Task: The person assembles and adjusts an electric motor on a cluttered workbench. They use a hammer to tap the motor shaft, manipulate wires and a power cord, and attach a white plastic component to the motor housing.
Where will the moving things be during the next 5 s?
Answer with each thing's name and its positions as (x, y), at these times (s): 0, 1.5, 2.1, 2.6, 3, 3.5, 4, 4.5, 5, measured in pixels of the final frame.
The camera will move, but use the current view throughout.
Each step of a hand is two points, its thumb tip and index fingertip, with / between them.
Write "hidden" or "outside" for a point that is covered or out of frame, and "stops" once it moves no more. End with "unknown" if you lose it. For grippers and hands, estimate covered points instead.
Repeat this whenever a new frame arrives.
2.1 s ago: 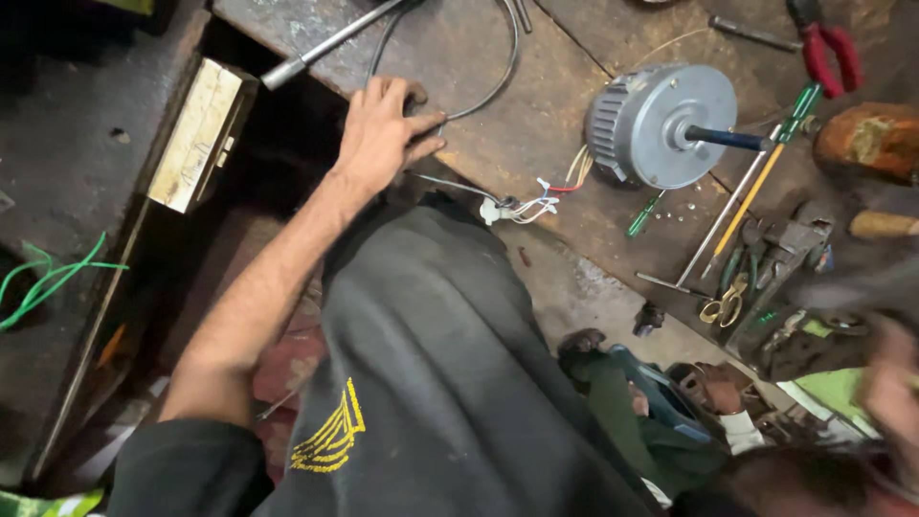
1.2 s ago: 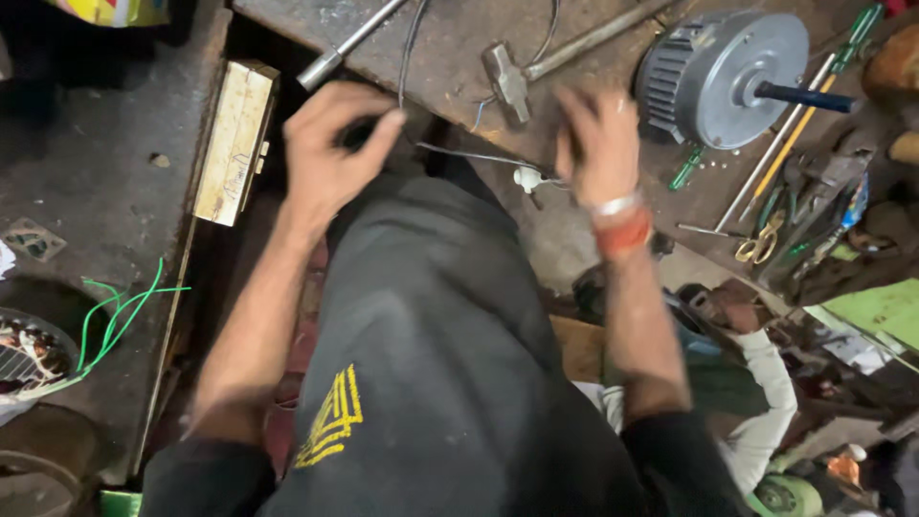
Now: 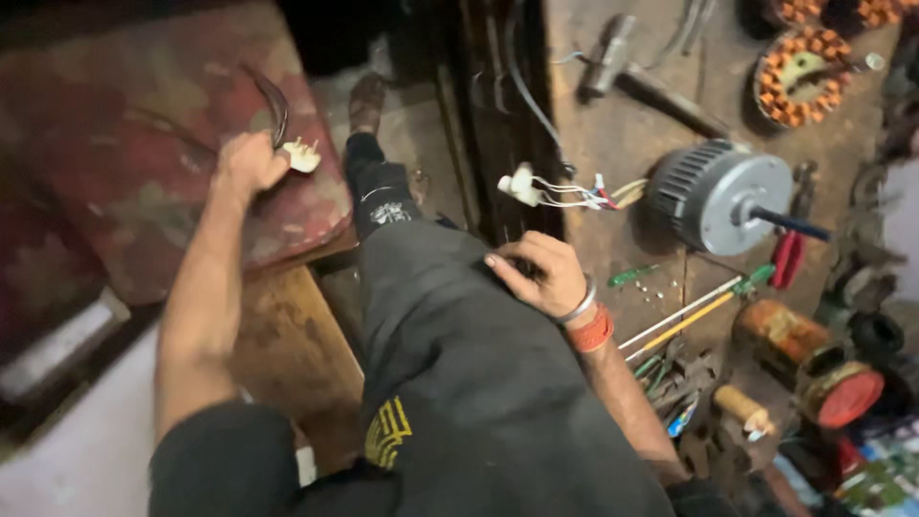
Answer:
test cord with white plug: (280, 144) outside (296, 17) (489, 159) (456, 120) (452, 99) (461, 94) (447, 89) (363, 75)
left hand: (276, 151)/(267, 135) outside (281, 0)/outside (483, 92)/(481, 78) outside outside outside outside outside
right hand: (495, 256)/(503, 248) outside (322, 63)/(321, 37) (567, 220)/(558, 205) (585, 198)/(582, 194) (565, 171)/(565, 170) (563, 166)/(564, 165) (560, 164)/(561, 164) (557, 159)/(552, 162)

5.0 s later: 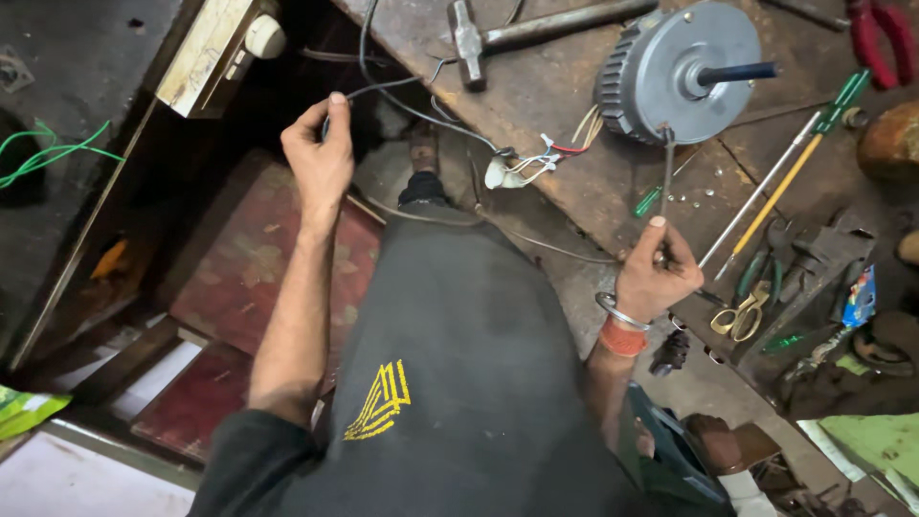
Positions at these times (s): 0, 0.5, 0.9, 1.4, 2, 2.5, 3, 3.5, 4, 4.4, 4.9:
test cord with white plug: (452, 223) (454, 224) (454, 224) (425, 233) (174, 263) (162, 221) (170, 203) (279, 163) (392, 188) (377, 207) (375, 197)
left hand: (340, 93)/(347, 98) (344, 103)/(347, 109) (341, 102)/(347, 107) (313, 184)/(322, 174) (117, 252)/(113, 240) (34, 203)/(32, 189) (36, 166)/(34, 156) (249, 152)/(243, 144) (339, 166)/(332, 155) (242, 151)/(253, 146) (251, 144)/(260, 136)
right hand: (660, 220)/(654, 221) (661, 220)/(655, 219) (662, 221)/(654, 220) (563, 241)/(558, 234) (279, 85)/(287, 40) (285, 125)/(292, 87) (245, 111)/(255, 77) (309, 167)/(302, 152) (479, 164)/(474, 161) (495, 176)/(503, 173) (485, 149)/(492, 146)

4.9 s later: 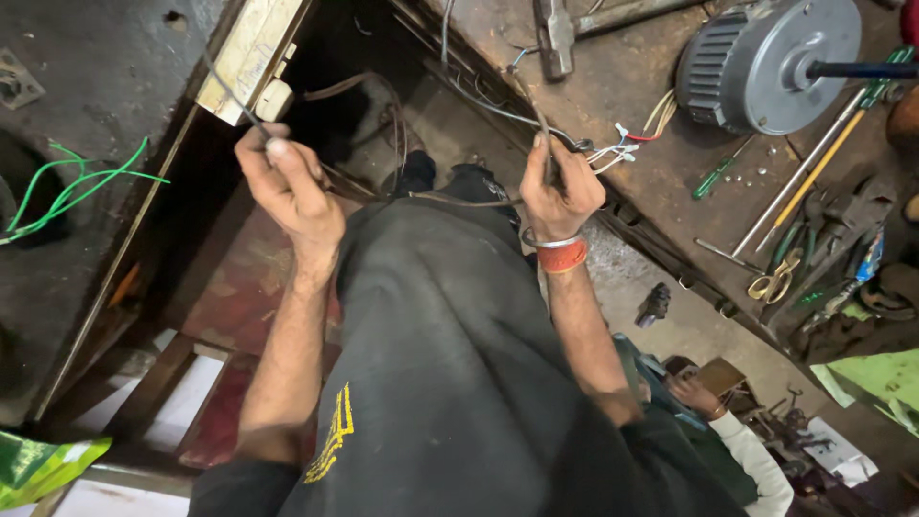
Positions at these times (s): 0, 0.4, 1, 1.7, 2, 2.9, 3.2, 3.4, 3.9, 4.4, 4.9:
test cord with white plug: (424, 197) (441, 204) (446, 204) (458, 205) (463, 203) (464, 195) (464, 196) (464, 197) (463, 197) (462, 193) (412, 138)
left hand: (279, 141)/(285, 129) (352, 107)/(366, 108) (385, 88)/(393, 97) (431, 79)/(432, 85) (431, 78)/(431, 82) (434, 71)/(435, 80) (434, 72)/(436, 80) (434, 72)/(435, 80) (433, 74)/(435, 79) (388, 75)/(403, 75) (381, 128)/(381, 115)
right hand: (542, 139)/(551, 136) (534, 147)/(543, 146) (542, 144)/(549, 141) (544, 146)/(551, 144) (542, 145)/(551, 143) (548, 140)/(558, 141) (549, 141)/(558, 141) (549, 142)/(558, 142) (550, 143)/(558, 144) (557, 147)/(566, 149) (451, 148)/(451, 139)

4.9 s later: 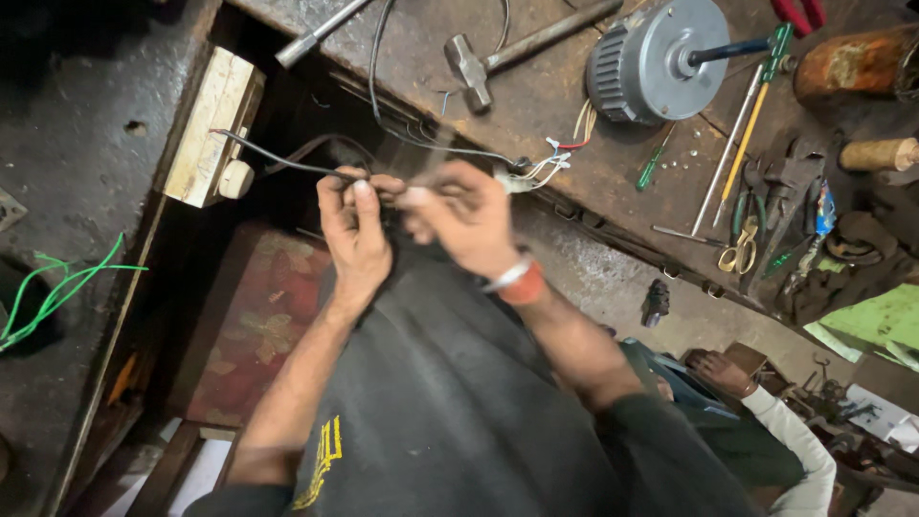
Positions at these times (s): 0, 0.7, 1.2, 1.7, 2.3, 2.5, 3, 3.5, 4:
metal-handled hammer: (517, 50) (517, 50) (517, 50) (517, 50) (517, 50) (517, 50) (517, 50) (550, 52) (660, 207)
grey electric motor: (658, 60) (658, 60) (658, 60) (702, 76) (707, 67) (712, 73) (712, 79) (804, 50) (804, 50)
test cord with white plug: (388, 194) (261, 306) (387, 233) (340, 222) (339, 305) (350, 310) hidden hidden hidden
black motor cable: (375, 55) (375, 55) (375, 55) (375, 55) (375, 55) (375, 55) (375, 55) outside outside
left hand: (361, 192)/(359, 182) (193, 302)/(202, 292) (357, 227)/(374, 220) (317, 211)/(308, 224) (341, 276)/(311, 298) (376, 249)/(347, 254) (539, 71)/(526, 51) (525, 42)/(514, 34) (515, 21)/(493, 17)
right hand: (421, 195)/(420, 188) (242, 192)/(257, 152) (431, 266)/(434, 211) (789, 89)/(828, 62) (764, 69)/(787, 52) (752, 62)/(773, 87) (739, 73)/(765, 97) (519, 65)/(518, 39) (682, 177)/(724, 128)

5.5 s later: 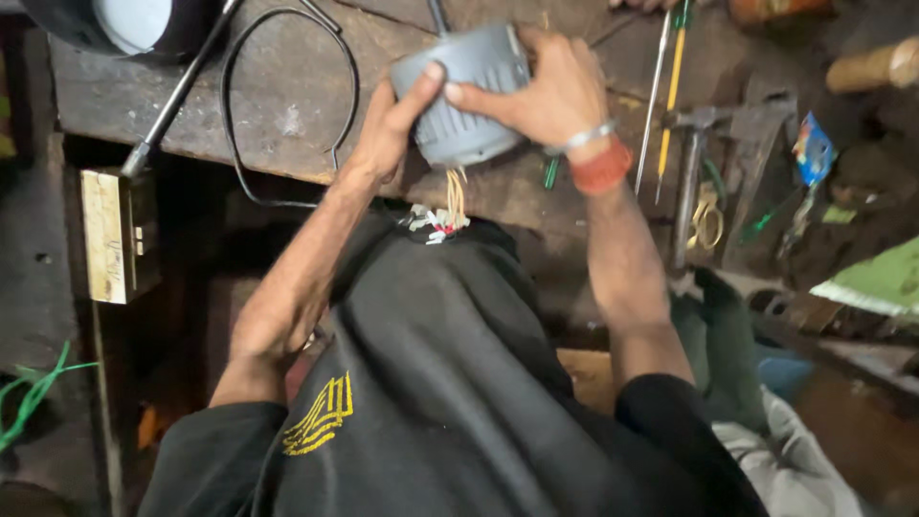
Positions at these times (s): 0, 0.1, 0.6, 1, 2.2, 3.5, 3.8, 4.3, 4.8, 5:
grey electric motor: (462, 96) (457, 86) (499, 91) (566, 81) (470, 102) (515, 106) (507, 101) (503, 97) (511, 103) (519, 104)
white cylindrical capacitor: hidden hidden hidden hidden (466, 244) (517, 220) (518, 182) (512, 179) (501, 201) (497, 195)
white cylindrical capacitor: hidden hidden hidden hidden hidden (517, 278) (515, 243) (522, 220) (516, 244) (509, 235)
left hand: (428, 76)/(438, 63) (416, 65)/(432, 63) (413, 82)/(398, 75) (497, 142)/(440, 44) (457, 161)/(399, 63) (481, 148)/(467, 70) (475, 155)/(498, 129) (468, 180)/(485, 174) (502, 241)/(489, 167) (496, 230)/(486, 175)
right hand: (454, 99)/(519, 34) (445, 86)/(507, 31) (436, 85)/(496, 34) (547, 77)/(537, 77) (443, 246)/(452, 211) (512, 231)/(512, 202) (512, 186)/(507, 168) (528, 159)/(509, 175) (506, 194)/(496, 197) (511, 178)/(502, 188)

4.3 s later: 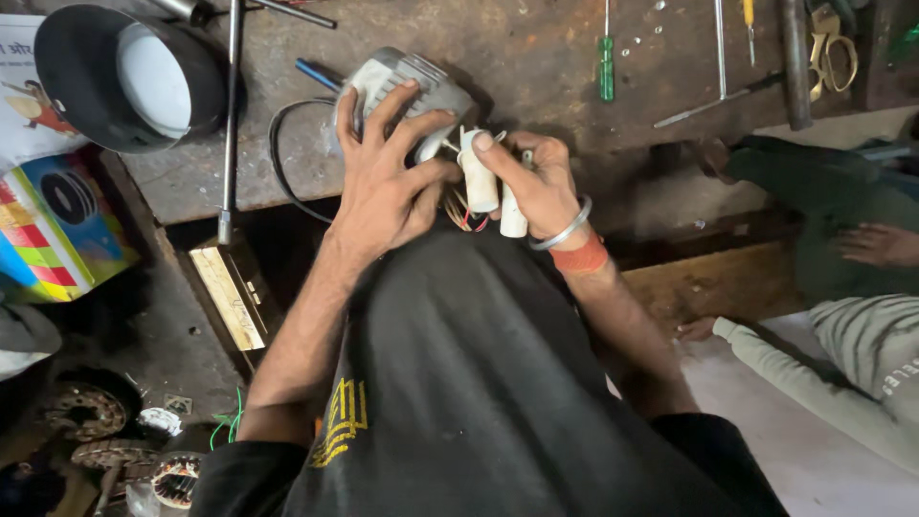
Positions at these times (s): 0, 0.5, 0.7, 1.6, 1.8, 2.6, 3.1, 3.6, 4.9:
grey electric motor: (405, 109) (415, 113) (422, 110) (430, 116) (434, 112) (437, 129) (432, 130) (429, 134) (416, 125)
white cylindrical capacitor: (478, 172) (477, 198) (466, 196) (460, 194) (460, 190) (485, 191) (482, 185) (482, 190) (464, 181)
white cylindrical capacitor: (514, 205) (519, 231) (505, 226) (571, 155) (535, 122) (533, 130) stops
left hand: (439, 185)/(453, 173) (490, 240)/(457, 163) (482, 229)/(458, 172) (466, 215)/(477, 161) (466, 211)/(475, 159) (484, 236)/(457, 138) (490, 224)/(460, 130) (489, 219)/(453, 133) (472, 184)/(467, 153)
right hand: (488, 145)/(481, 164) (481, 187)/(478, 190) (478, 171)/(478, 181) (550, 148)/(562, 118) (546, 135)/(554, 98) (486, 202)/(505, 167) (483, 191)/(494, 161) (479, 195)/(488, 167) (653, 55)/(668, 41)

